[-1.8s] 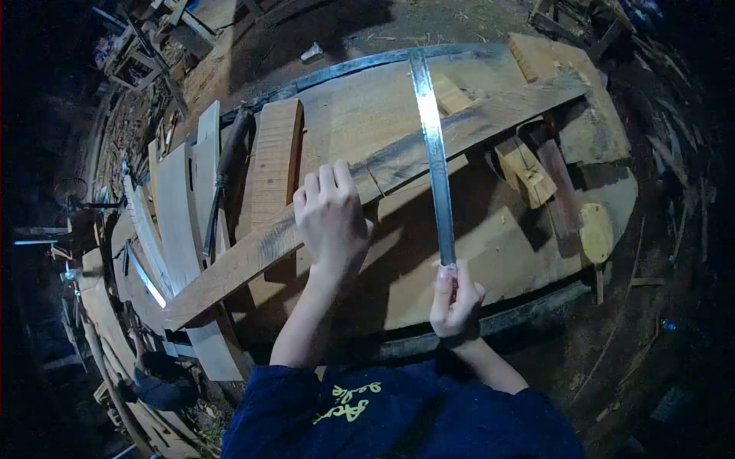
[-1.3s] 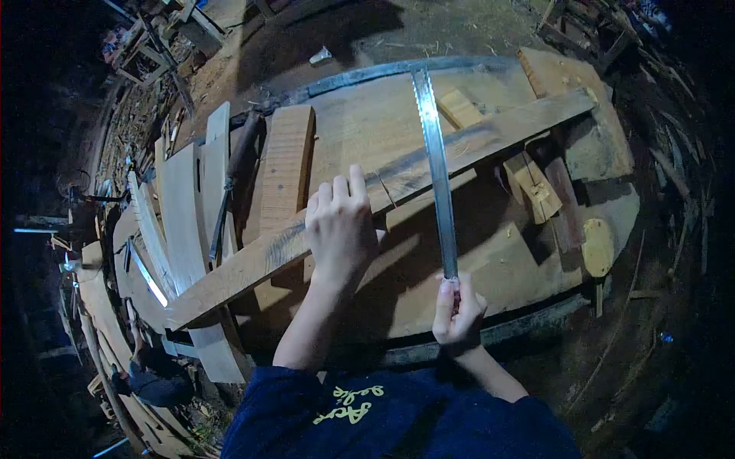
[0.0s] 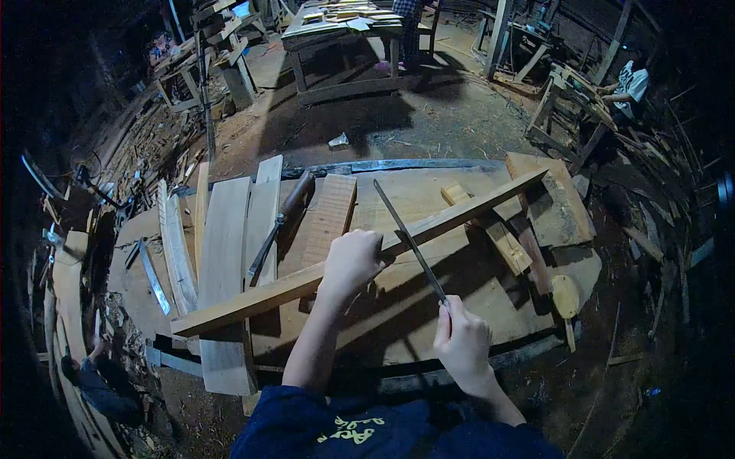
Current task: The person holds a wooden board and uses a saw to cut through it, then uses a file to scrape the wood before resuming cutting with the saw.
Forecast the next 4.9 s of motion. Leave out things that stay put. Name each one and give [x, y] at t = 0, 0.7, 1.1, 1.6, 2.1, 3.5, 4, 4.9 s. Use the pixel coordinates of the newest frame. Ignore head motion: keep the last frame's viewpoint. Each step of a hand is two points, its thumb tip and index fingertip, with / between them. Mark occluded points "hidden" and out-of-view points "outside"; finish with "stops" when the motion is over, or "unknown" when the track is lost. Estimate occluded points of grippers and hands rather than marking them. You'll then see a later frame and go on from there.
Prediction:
thin metal saw blade: [412, 243] [412, 251] [408, 245] [414, 251] [413, 246] [407, 229] [429, 266] [568, 216]
right hand: [446, 309]/[447, 308] [444, 312]/[451, 316] [437, 305]/[444, 309] [441, 313]/[447, 316] [441, 309]/[448, 312] [438, 295]/[444, 300] [454, 335]/[458, 339] [526, 307]/[519, 307]

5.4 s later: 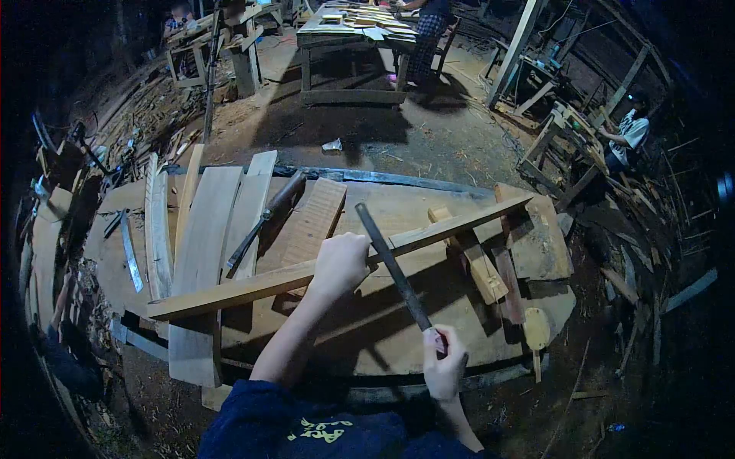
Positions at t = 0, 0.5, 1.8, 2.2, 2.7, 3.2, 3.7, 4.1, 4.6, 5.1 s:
thin metal saw blade: [396, 272] [402, 259] [410, 266] [402, 265] [399, 259] [400, 263] [400, 268] [397, 251] stops
right hand: [431, 332]/[433, 332] [428, 334]/[435, 325] [434, 332]/[437, 321] [429, 331]/[432, 315] [423, 326]/[426, 317] [424, 330]/[426, 326] [424, 335]/[426, 331] [421, 317]/[425, 314] stops

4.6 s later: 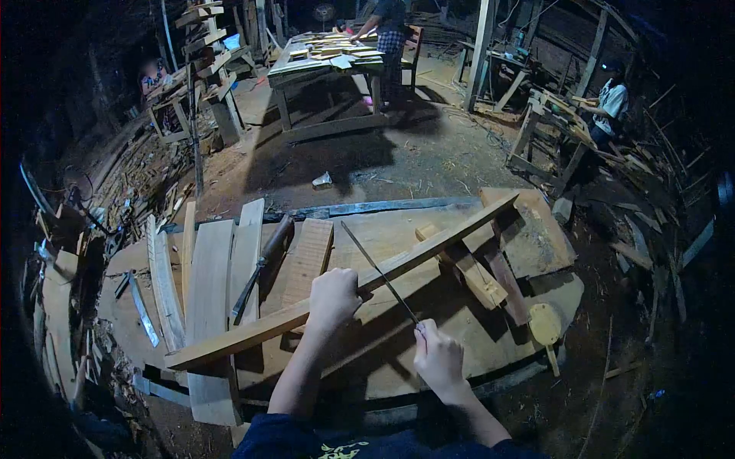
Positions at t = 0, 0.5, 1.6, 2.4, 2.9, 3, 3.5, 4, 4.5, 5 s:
left hand: [370, 293]/[350, 288] [369, 295]/[350, 288] [368, 296]/[351, 283] outside [356, 278]/[344, 268] [358, 286]/[346, 281] [351, 290]/[349, 287] stops
right hand: [419, 333]/[423, 331] [417, 335]/[421, 333] [420, 335]/[423, 332] [420, 337]/[424, 332] [420, 327]/[423, 329] [420, 328]/[424, 331] [427, 341]/[431, 343] [431, 343]/[436, 344] [425, 341]/[431, 343] [433, 343]/[437, 344]

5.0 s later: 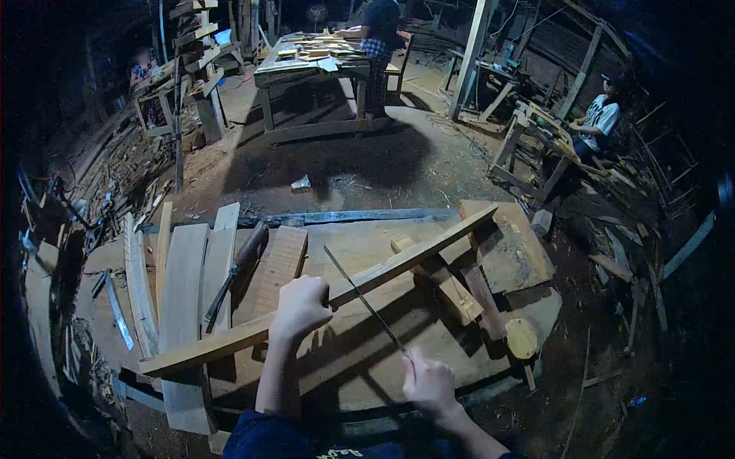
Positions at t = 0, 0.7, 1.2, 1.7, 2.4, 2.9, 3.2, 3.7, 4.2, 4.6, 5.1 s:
thin metal saw blade: [364, 299] [355, 287] [362, 298] [362, 297] [357, 289] [360, 295] [361, 298] [368, 307] [360, 294] [357, 290] [351, 286]
right hand: [405, 359]/[410, 360] [394, 347]/[401, 350] [397, 354]/[404, 357] [396, 351]/[402, 352] [394, 344]/[399, 346] [393, 348]/[398, 351] [397, 354]/[402, 356] [400, 360]/[405, 363] [397, 352]/[403, 354] [390, 348]/[395, 350] [385, 340]/[391, 343]

